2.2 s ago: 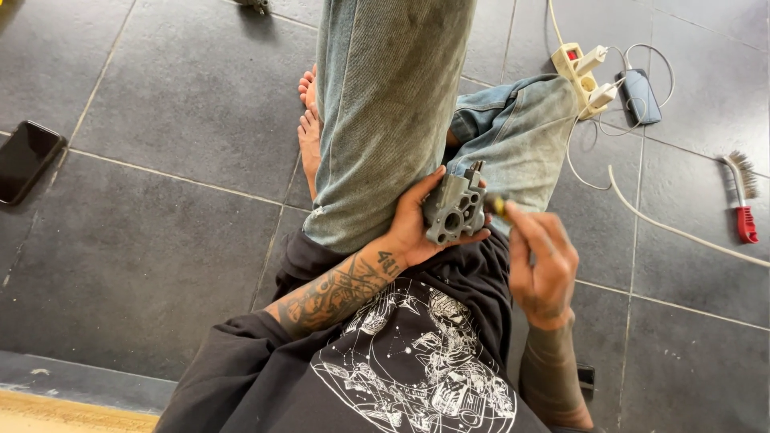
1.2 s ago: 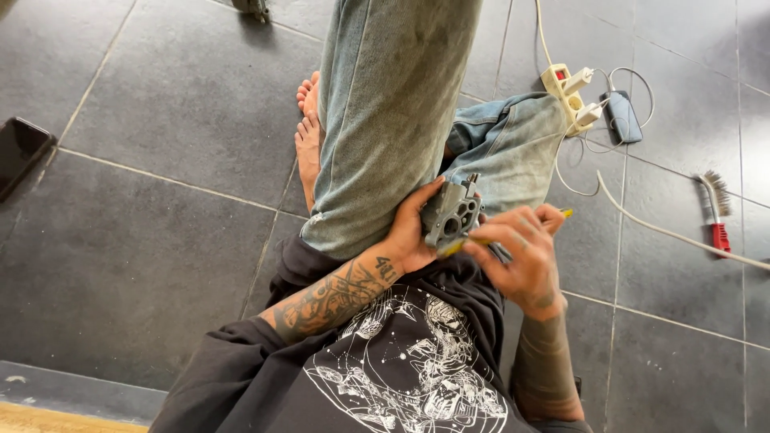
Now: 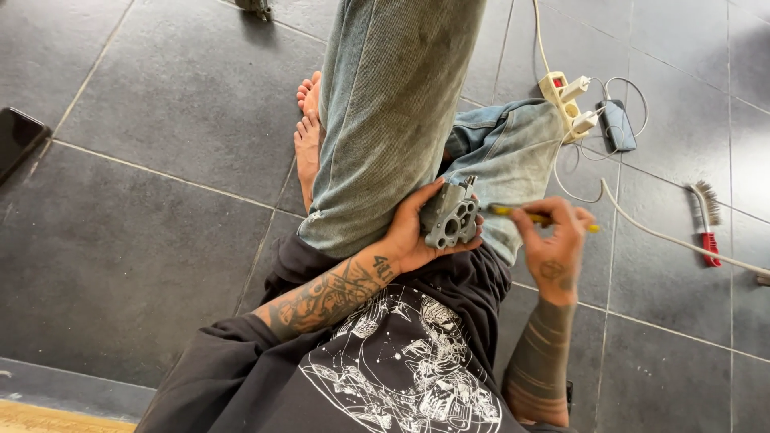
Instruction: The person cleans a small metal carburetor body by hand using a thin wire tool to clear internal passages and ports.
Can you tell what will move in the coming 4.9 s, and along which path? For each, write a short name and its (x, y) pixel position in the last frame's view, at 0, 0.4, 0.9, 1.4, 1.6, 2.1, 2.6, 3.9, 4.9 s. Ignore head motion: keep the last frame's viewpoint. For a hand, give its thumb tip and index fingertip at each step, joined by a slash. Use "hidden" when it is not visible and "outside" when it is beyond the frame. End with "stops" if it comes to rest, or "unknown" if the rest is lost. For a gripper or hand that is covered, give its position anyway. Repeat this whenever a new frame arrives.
thin yellow-handled brush: (537, 218) (534, 219) (492, 244) (510, 222) (508, 230) (509, 220) (524, 216) stops
right hand: (505, 215)/(519, 217) (499, 216)/(513, 219) (463, 238)/(480, 241) (477, 217)/(493, 222) (473, 223)/(490, 229) (473, 216)/(487, 221) (493, 210)/(505, 214) (491, 209)/(504, 213) (485, 213)/(500, 215)

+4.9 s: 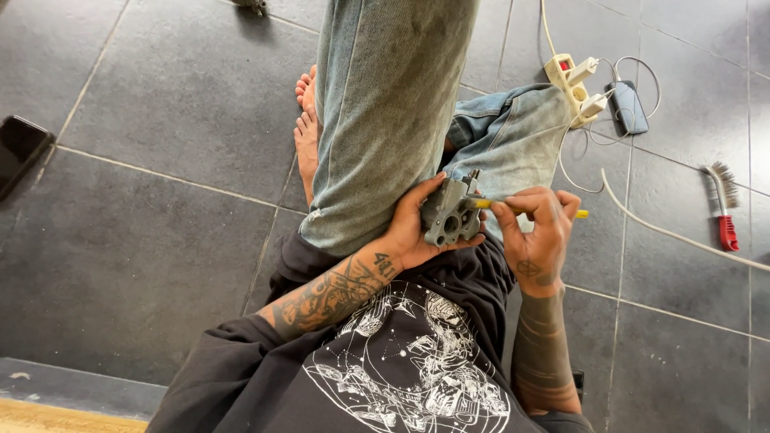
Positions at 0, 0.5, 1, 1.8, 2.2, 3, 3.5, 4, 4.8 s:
thin yellow-handled brush: (525, 208) (517, 220) (523, 220) (530, 215) (517, 213) (497, 227) (497, 229) (491, 236) (509, 232)
right hand: (488, 206)/(504, 208) (481, 215)/(499, 217) (490, 213)/(506, 214) (497, 204)/(513, 210) (478, 205)/(496, 209) (461, 219)/(479, 221) (459, 223)/(476, 224) (452, 235)/(469, 235) (468, 235)/(484, 234)

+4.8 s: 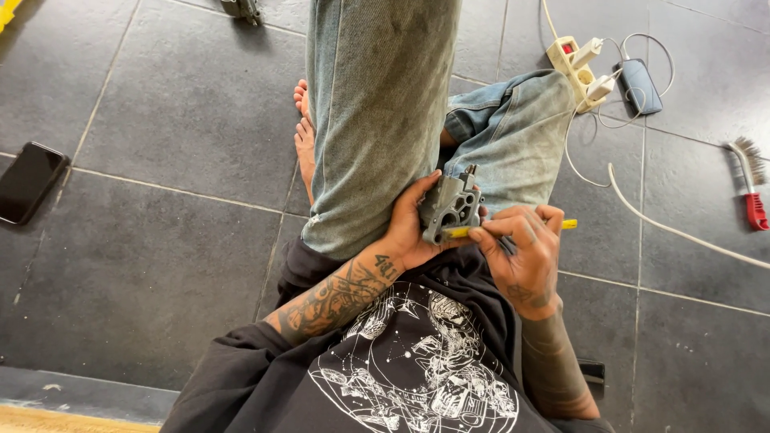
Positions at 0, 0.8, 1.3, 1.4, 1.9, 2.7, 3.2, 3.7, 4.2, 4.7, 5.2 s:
thin yellow-handled brush: (507, 229) (507, 236) (514, 230) (524, 221) (515, 213) (531, 237) (502, 240) stops
left hand: (446, 171)/(479, 185) (445, 173)/(479, 188) (444, 173)/(477, 186) (442, 172)/(476, 186) (440, 176)/(473, 190) (443, 174)/(478, 191) (441, 171)/(467, 192) (443, 171)/(465, 194) (443, 171)/(465, 194) (446, 173)/(475, 192) (446, 173)/(475, 191)
right hand: (465, 234)/(482, 232) (475, 232)/(493, 233) (479, 225)/(498, 227) (484, 218)/(502, 222) (478, 211)/(495, 214) (527, 215)/(530, 223) (471, 228)/(466, 207) (465, 229)/(466, 220) (467, 230)/(463, 215) (466, 229)/(463, 223) (467, 229)/(462, 221)

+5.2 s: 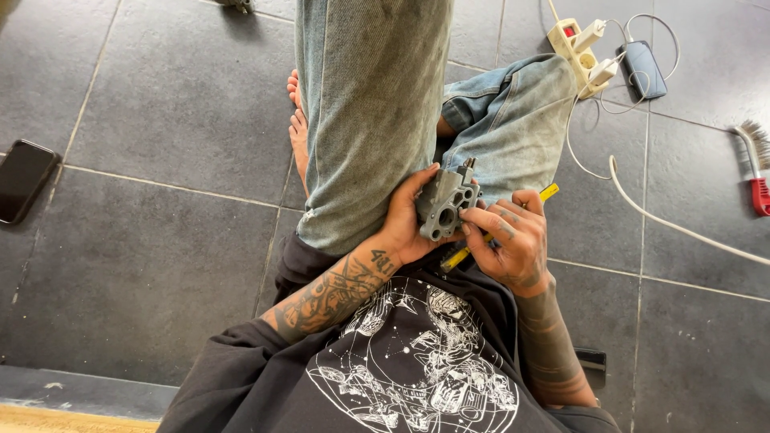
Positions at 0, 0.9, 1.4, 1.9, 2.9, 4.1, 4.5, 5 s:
left hand: (443, 163)/(473, 182) (441, 162)/(467, 184) (441, 160)/(464, 184) (440, 163)/(460, 186) (440, 161)/(461, 186) (439, 162)/(470, 180) (441, 161)/(466, 182) (439, 161)/(457, 184)

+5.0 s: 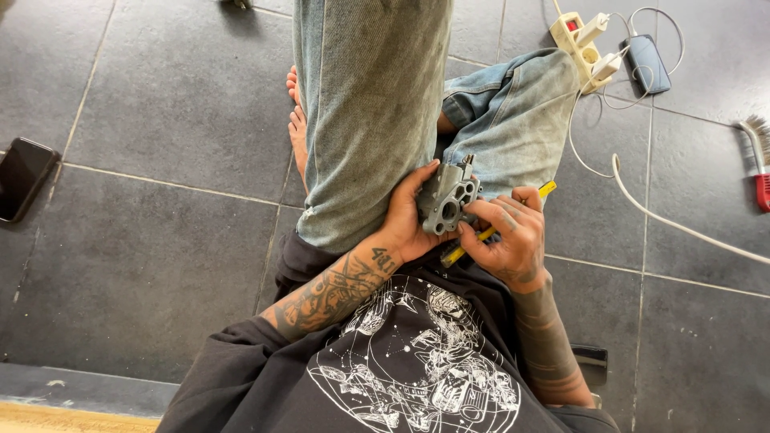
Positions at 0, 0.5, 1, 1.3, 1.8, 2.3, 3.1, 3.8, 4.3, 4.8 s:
thin yellow-handled brush: (494, 227) (494, 228) (499, 231) (493, 220) (522, 192) (497, 219) (535, 194) (536, 188) (494, 217) (523, 183)
right hand: (455, 218)/(466, 206) (454, 219)/(462, 201) (475, 230)/(480, 218) (454, 230)/(468, 224) (479, 193)/(491, 203) (461, 214)/(474, 222) (495, 189)/(504, 201) (491, 185)/(502, 198) (452, 213)/(464, 217) (482, 176)/(494, 190)

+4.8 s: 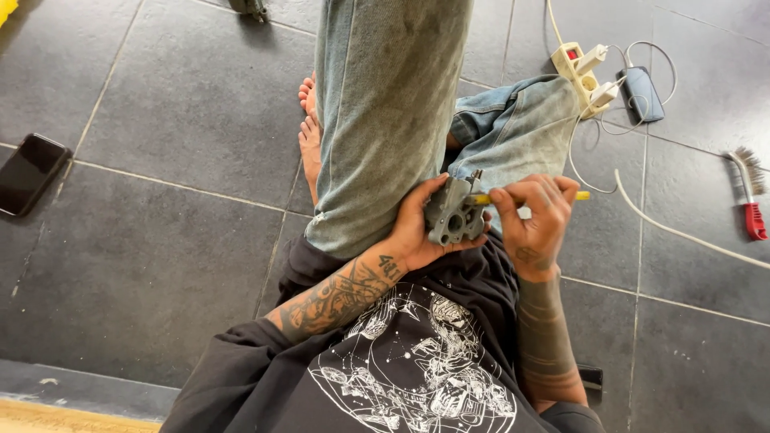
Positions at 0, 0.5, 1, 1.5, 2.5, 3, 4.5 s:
thin yellow-handled brush: (526, 197) (510, 208) (514, 207) (520, 201) (510, 211) (509, 216) (515, 229)
right hand: (487, 189)/(498, 203) (463, 203)/(477, 208) (467, 196)/(483, 208) (473, 189)/(490, 204) (459, 206)/(476, 217) (458, 213)/(475, 224) (468, 222)/(485, 231)

